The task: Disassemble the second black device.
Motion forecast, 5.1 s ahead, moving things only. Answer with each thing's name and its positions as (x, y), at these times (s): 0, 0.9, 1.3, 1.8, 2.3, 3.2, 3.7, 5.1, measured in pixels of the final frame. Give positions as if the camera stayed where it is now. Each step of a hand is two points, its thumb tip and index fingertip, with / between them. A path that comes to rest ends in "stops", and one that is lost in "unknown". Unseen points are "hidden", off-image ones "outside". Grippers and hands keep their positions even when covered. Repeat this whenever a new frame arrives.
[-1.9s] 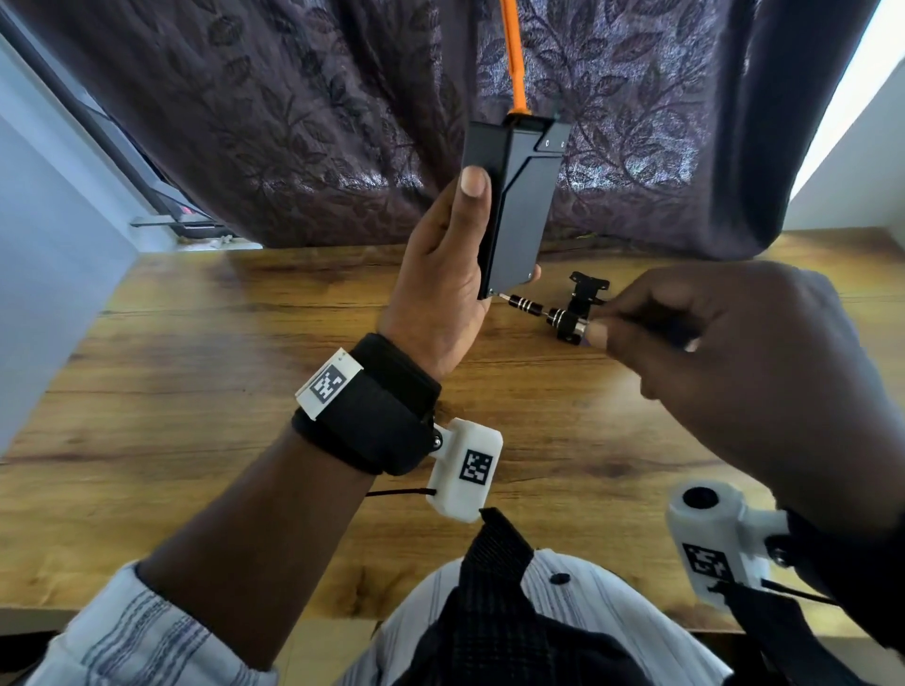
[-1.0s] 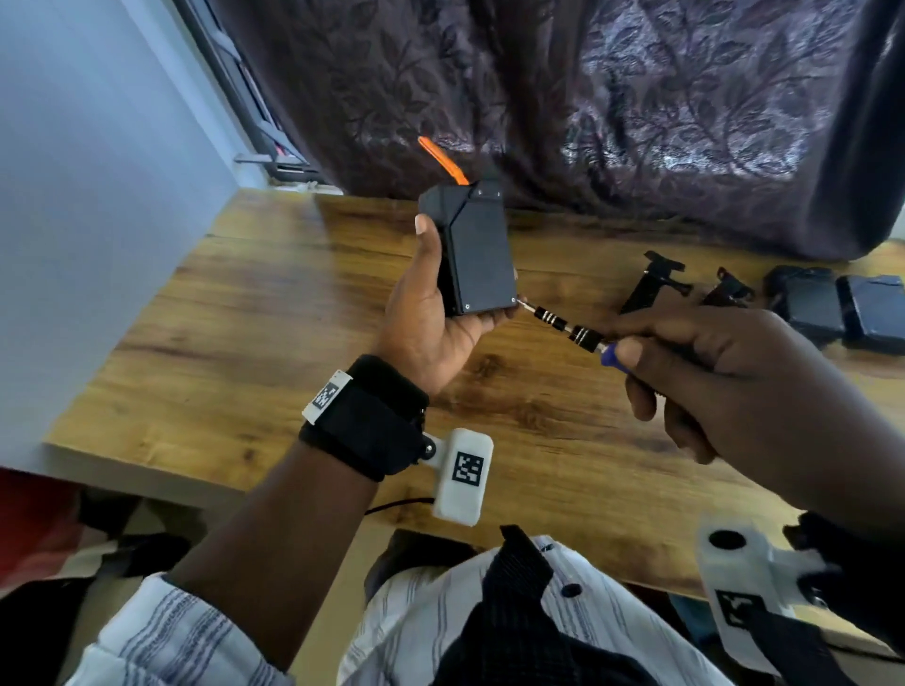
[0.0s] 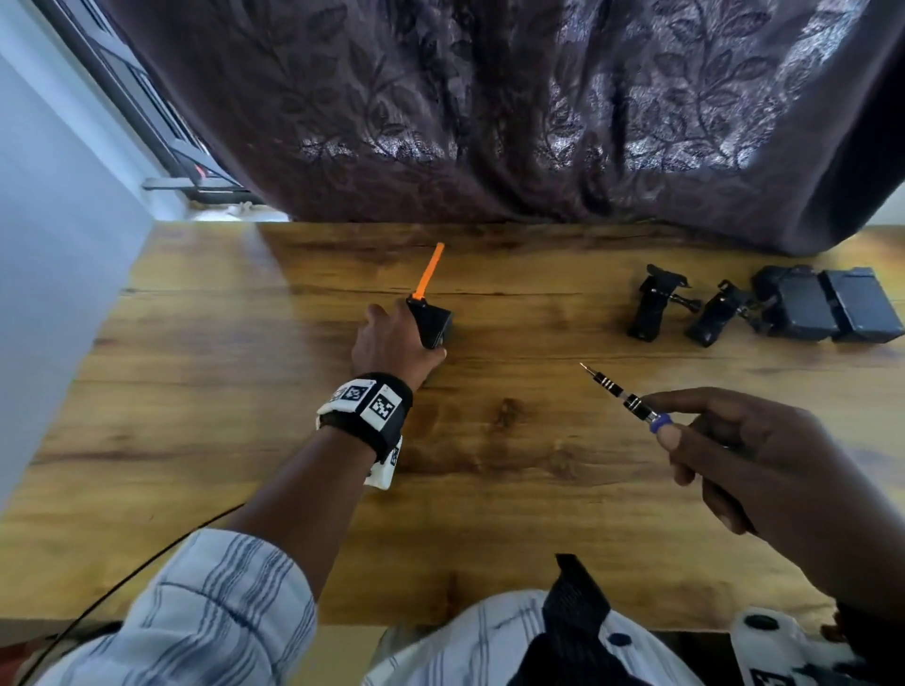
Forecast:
black device with orange strap: (430, 325) (403, 331) stops
blue-handled precision screwdriver: (656, 420) (686, 395) (837, 417) outside outside outside outside (723, 318)
black rectangular device without strap: (861, 304) (861, 304) (861, 304) (861, 304) (876, 318) outside (843, 414) (562, 297)
left hand: (448, 353)/(409, 317) (521, 334)/(489, 283) (718, 356)/(699, 294) (879, 325)/(860, 276) (875, 352)/(858, 267) outside (894, 440)/(867, 245) (535, 172)/(588, 192)
right hand: (670, 435)/(643, 404) (686, 411)/(677, 379) (837, 431)/(828, 405) outside outside outside (857, 411)/(845, 420) (728, 347)/(704, 261)

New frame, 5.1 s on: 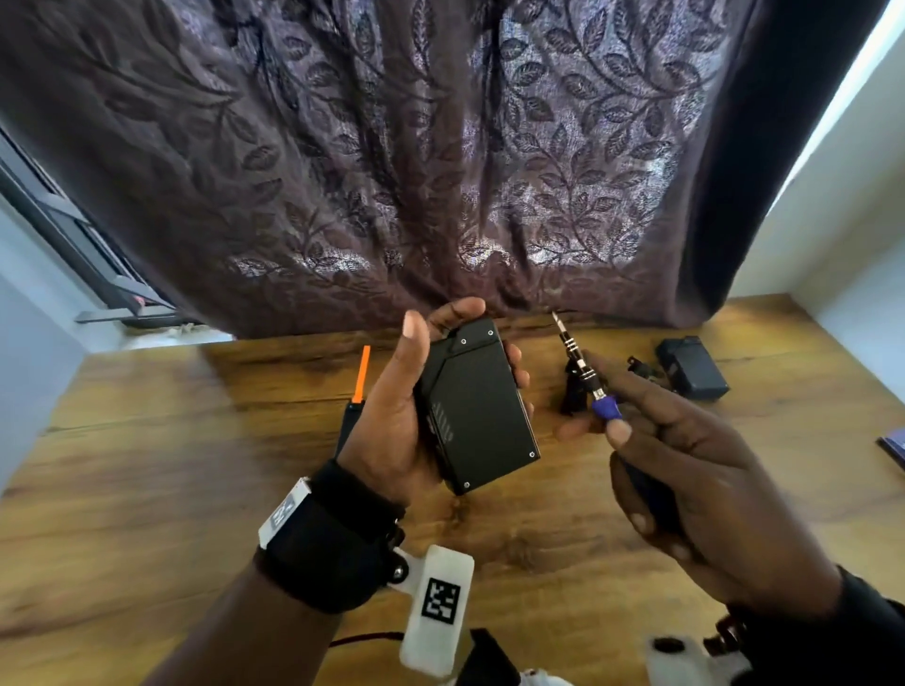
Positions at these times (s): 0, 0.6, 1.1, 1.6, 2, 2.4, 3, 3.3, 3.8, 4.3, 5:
blue-handled precision screwdriver: (605, 407) (571, 398) (552, 415) (565, 427) (596, 408) (605, 416) (594, 408) (588, 409) (593, 407) (600, 412) (606, 425)
black rectangular device without strap: (477, 405) (450, 411) (439, 417) (431, 431) (444, 428) (453, 430) (451, 415) (447, 411) (450, 410) (449, 420) (456, 421)
left hand: (436, 313)/(488, 314) (397, 310)/(477, 314) (382, 312)/(472, 317) (419, 337)/(482, 342) (442, 335)/(492, 342) (457, 331)/(502, 340) (404, 300)/(473, 327) (408, 307)/(467, 325) (415, 303)/(473, 323) (425, 313)/(478, 337) (438, 315)/(488, 338)
right hand: (613, 431)/(582, 363) (607, 451)/(580, 369) (592, 466)/(556, 388) (618, 474)/(551, 403) (615, 437)/(615, 396) (587, 429)/(618, 415) (594, 418)/(608, 421) (558, 424)/(604, 419) (563, 436)/(606, 413) (572, 434)/(613, 424) (589, 443)/(620, 436)

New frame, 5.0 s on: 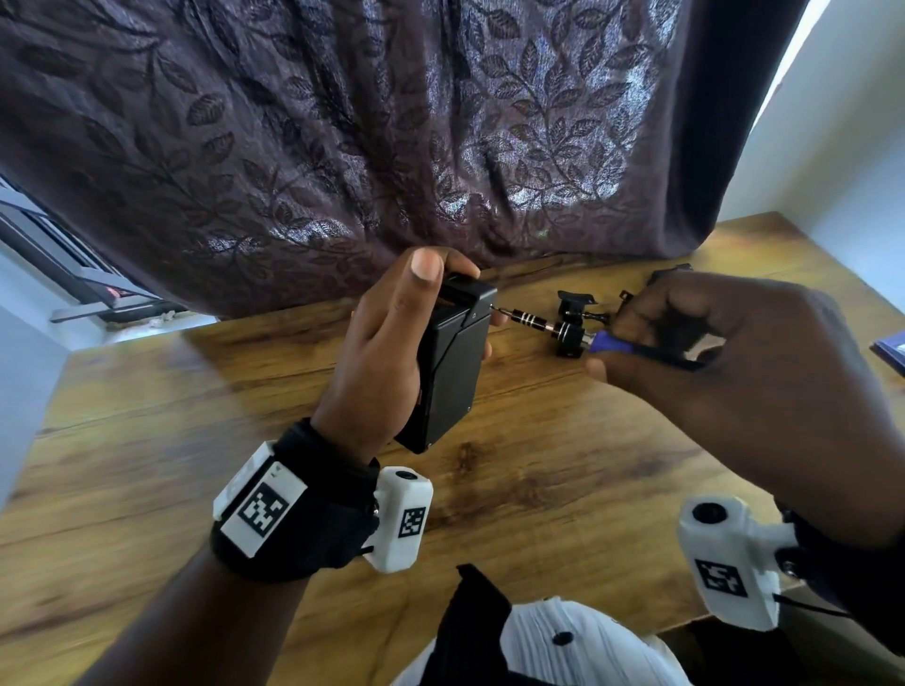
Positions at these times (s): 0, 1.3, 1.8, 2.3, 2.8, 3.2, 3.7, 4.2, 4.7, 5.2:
blue-handled precision screwdriver: (602, 344) (608, 358) (617, 363) (606, 362) (579, 358) (562, 356) (562, 364) (567, 368) (559, 365) (559, 364)
black rectangular device without strap: (450, 364) (453, 368) (460, 372) (450, 373) (431, 373) (420, 367) (421, 375) (424, 383) stops
left hand: (417, 253)/(473, 275) (423, 248)/(478, 273) (429, 251)/(483, 277) (411, 254)/(471, 276) (392, 252)/(455, 276) (381, 252)/(442, 273) (389, 261)/(450, 283) (389, 267)/(453, 287) (386, 266)/(447, 283) (375, 266)/(442, 281)
right hand: (586, 363)/(617, 354) (580, 394)/(619, 361) (589, 404)/(643, 368) (575, 398)/(629, 366) (555, 397)/(604, 368) (533, 387)/(577, 374) (532, 405)/(586, 369) (535, 396)/(592, 377) (548, 369)/(582, 404) (550, 364)/(577, 383)

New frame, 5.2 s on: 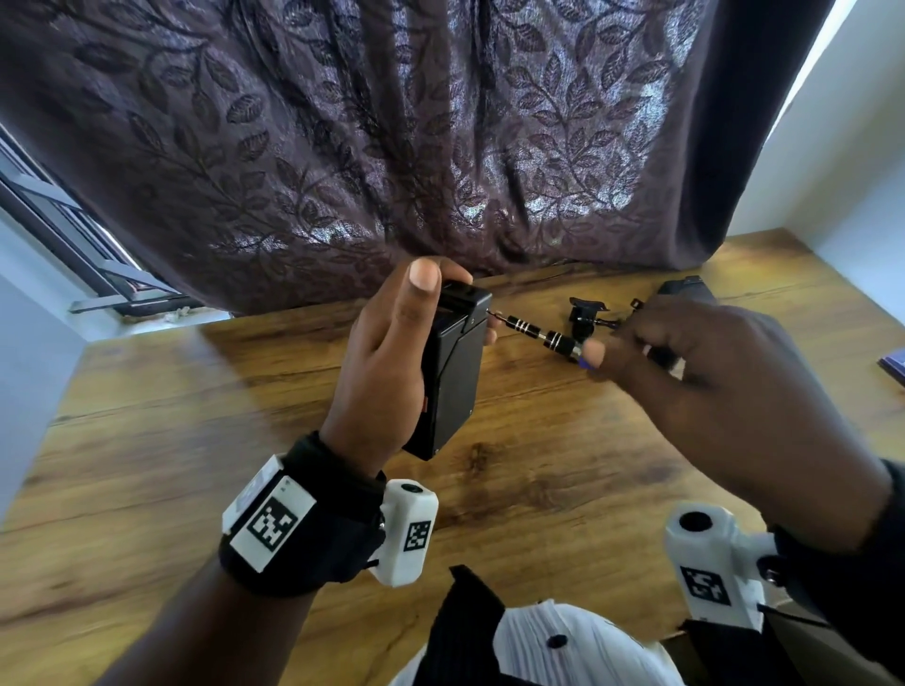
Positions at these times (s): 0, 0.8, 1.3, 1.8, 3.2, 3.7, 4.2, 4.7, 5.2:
blue-handled precision screwdriver: (585, 355) (592, 361) (582, 357) (583, 357) (596, 354) (587, 362) (576, 379) (543, 384) (537, 386)
black rectangular device without strap: (451, 371) (451, 369) (451, 367) (450, 372) (461, 363) (455, 379) (435, 383) (443, 388) (447, 390)
left hand: (414, 254)/(473, 274) (420, 253)/(474, 274) (420, 252)/(471, 277) (420, 261)/(469, 280) (454, 276)/(491, 280) (446, 285)/(482, 294) (401, 283)/(460, 302) (363, 276)/(471, 296) (362, 279)/(473, 299)
right hand: (579, 354)/(602, 375) (564, 395)/(608, 372) (554, 382)/(604, 368) (559, 380)/(599, 359) (588, 362)/(628, 387) (574, 381)/(607, 396) (580, 368)/(544, 352) (544, 402)/(505, 332) (536, 400)/(504, 333)

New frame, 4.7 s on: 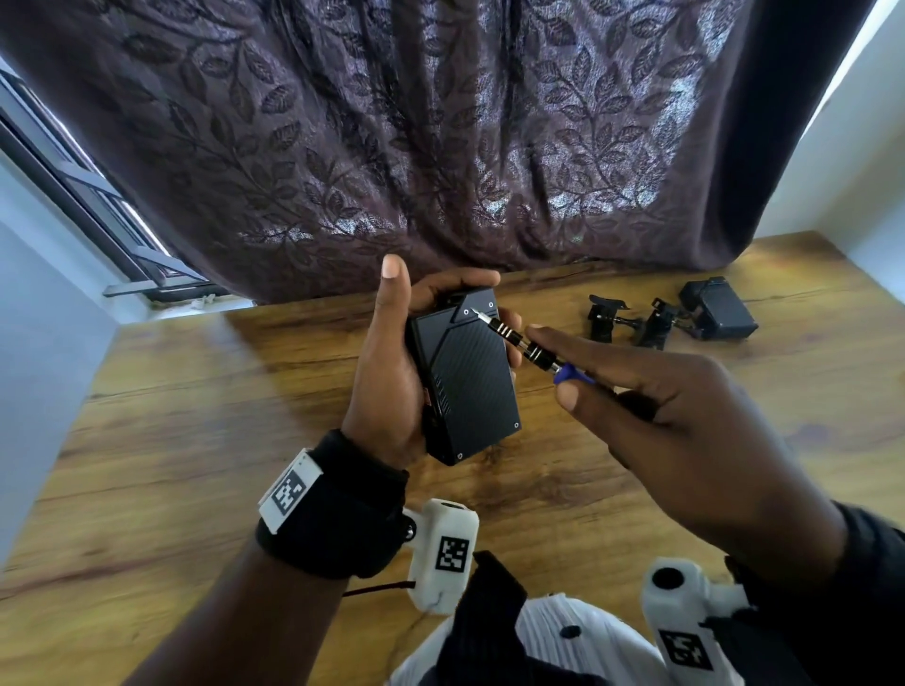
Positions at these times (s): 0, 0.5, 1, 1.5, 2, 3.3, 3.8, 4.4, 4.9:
blue-handled precision screwdriver: (566, 373) (560, 375) (558, 377) (567, 382) (593, 368) (599, 358) (596, 354) (598, 362) (592, 361)
black rectangular device without strap: (465, 376) (468, 378) (464, 380) (462, 380) (461, 371) (467, 370) (460, 357) (463, 369) (461, 368)
left hand: (391, 263)/(496, 286) (389, 266)/(497, 290) (389, 269)/(492, 293) (399, 269)/(492, 296) (421, 260)/(493, 292) (441, 255)/(504, 290) (428, 239)/(497, 276) (445, 262)/(488, 282) (443, 267)/(475, 282)
right hand: (566, 391)/(530, 320) (558, 389)/(528, 322) (558, 391)/(523, 331) (571, 385)/(528, 339) (581, 402)/(589, 359) (591, 401)/(614, 363) (585, 388)/(614, 367) (584, 391)/(616, 372) (569, 391)/(604, 367)

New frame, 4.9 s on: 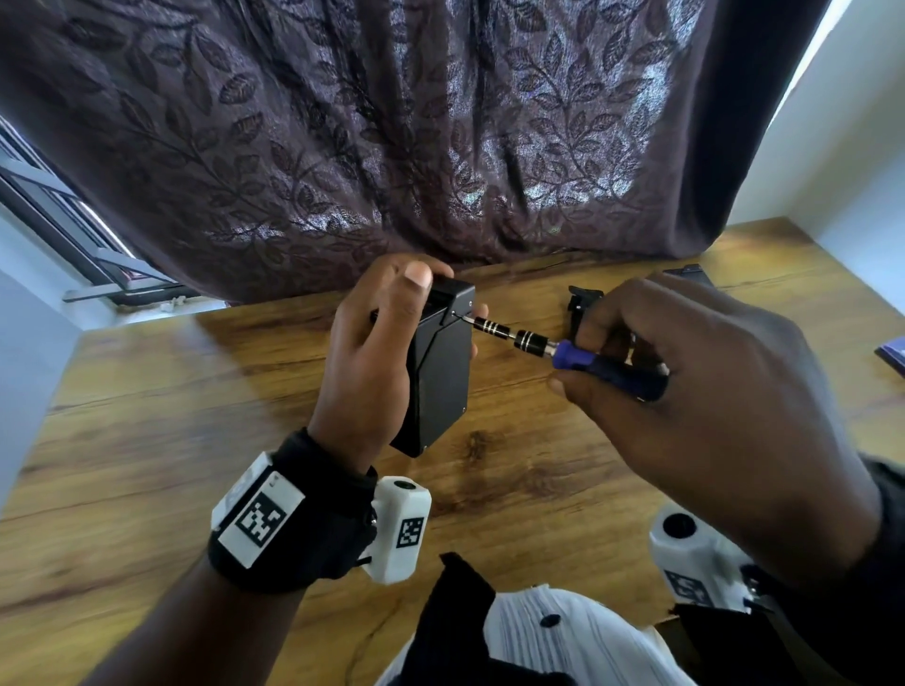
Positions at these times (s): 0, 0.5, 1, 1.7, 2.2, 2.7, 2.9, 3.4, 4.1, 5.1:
blue-handled precision screwdriver: (568, 355) (575, 352) (566, 348) (575, 349) (561, 352) (548, 339) (559, 339) (567, 351) (590, 342) (610, 308)
black rectangular device without strap: (437, 366) (439, 360) (436, 357) (445, 369) (439, 367) (433, 355) (434, 355) (433, 356) (447, 352) (466, 325)
left hand: (414, 263)/(449, 277) (423, 253)/(455, 268) (414, 251)/(443, 268) (436, 260)/(456, 282) (424, 261)/(447, 284) (420, 251)/(439, 277) (419, 249)/(437, 277) (397, 253)/(437, 276) (342, 264)/(490, 278) (493, 370)/(456, 292)
right hand: (546, 387)/(581, 361) (556, 378)/(584, 372) (546, 379)/(575, 359) (566, 322)/(591, 370) (559, 318)/(583, 381) (542, 325)/(571, 356) (539, 357)/(570, 335) (570, 333)/(612, 399) (538, 386)/(586, 397) (547, 343)/(600, 349)

